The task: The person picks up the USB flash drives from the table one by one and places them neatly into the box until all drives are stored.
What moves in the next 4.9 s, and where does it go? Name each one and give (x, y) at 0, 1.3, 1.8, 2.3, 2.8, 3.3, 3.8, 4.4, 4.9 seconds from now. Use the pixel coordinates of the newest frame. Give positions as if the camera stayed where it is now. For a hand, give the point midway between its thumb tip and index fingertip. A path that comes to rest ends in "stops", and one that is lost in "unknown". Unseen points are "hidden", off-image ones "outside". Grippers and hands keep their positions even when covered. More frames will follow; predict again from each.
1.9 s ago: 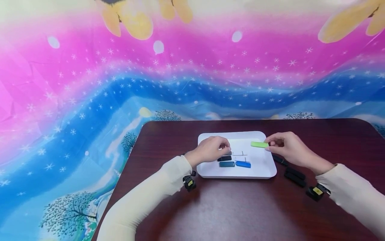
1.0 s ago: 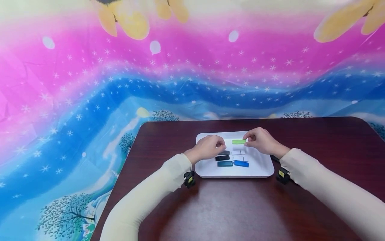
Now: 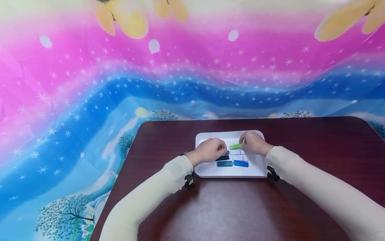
left hand: (229, 151) (229, 149) (226, 149) (221, 149) (209, 147) (196, 145) (191, 147) (188, 150) (189, 153)
right hand: (243, 146) (238, 141) (238, 146) (236, 150) (233, 155) (228, 156) (223, 156) (220, 156) (219, 156)

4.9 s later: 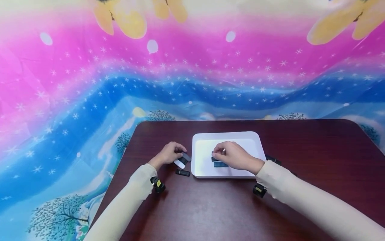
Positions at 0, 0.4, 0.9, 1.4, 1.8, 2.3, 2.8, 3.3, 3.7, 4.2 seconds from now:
gray USB drive: (186, 157) (186, 156) (184, 152) (183, 152) (182, 151) (182, 151) (182, 150) (178, 149) (177, 147) (178, 144)
left hand: (186, 154) (187, 153) (184, 149) (182, 151) (181, 152) (180, 154) (179, 153) (175, 151) (174, 149) (175, 146)
right hand: (215, 156) (215, 156) (214, 156) (212, 155) (211, 156) stops

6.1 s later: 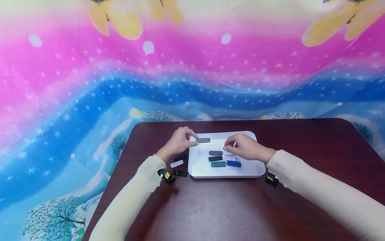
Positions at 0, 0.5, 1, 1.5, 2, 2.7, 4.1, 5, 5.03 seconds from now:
gray USB drive: (203, 140) (211, 141) (215, 145) stops
left hand: (200, 142) (209, 142) (213, 145) (214, 146) (213, 148) (215, 140) (243, 151) (257, 164) (257, 165)
right hand: (227, 149) (231, 150) (233, 150) (233, 150) (232, 150) (237, 146) (291, 149) (297, 178) (297, 178)

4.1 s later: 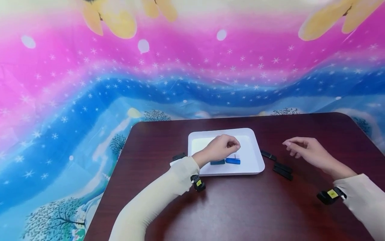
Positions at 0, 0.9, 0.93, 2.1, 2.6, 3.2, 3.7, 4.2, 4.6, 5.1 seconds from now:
long black USB drive: (282, 173) (282, 173) (282, 173) (283, 173) (284, 173) (284, 174) (284, 175) (286, 172) (289, 165) (286, 159)
left hand: (242, 148) (256, 161) (256, 161) (262, 170) (261, 171) (262, 171) (262, 171) (263, 168) (262, 165) (258, 161)
right hand: (289, 145) (296, 173) (296, 174) (292, 179) (292, 179) (293, 178) (294, 178) (295, 174) (299, 168) (297, 161)

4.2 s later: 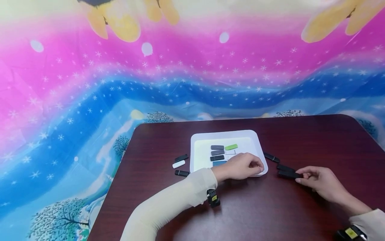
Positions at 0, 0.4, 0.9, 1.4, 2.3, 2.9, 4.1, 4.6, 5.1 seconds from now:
long black USB drive: (289, 174) (292, 168) (289, 161) (286, 154) (276, 146) (266, 141) (242, 136) (234, 136) (230, 137)
left hand: (266, 170) (265, 167) (261, 163) (255, 159) (244, 152) (235, 149) (222, 145) (217, 141) (217, 143)
right hand: (299, 176) (303, 170) (301, 163) (299, 158) (287, 150) (276, 144) (252, 139) (244, 137) (239, 138)

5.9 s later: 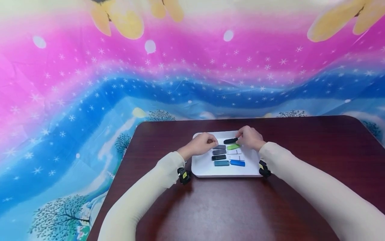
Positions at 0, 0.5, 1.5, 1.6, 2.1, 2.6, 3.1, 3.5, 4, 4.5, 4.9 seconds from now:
left hand: (220, 144) (221, 144) (217, 141) (216, 141) (206, 141) (189, 148) (182, 166) (181, 170) (182, 172) (181, 174) (181, 175)
right hand: (239, 140) (239, 140) (238, 133) (237, 133) (234, 138) (227, 145) (223, 151) (216, 159) (210, 165) stops

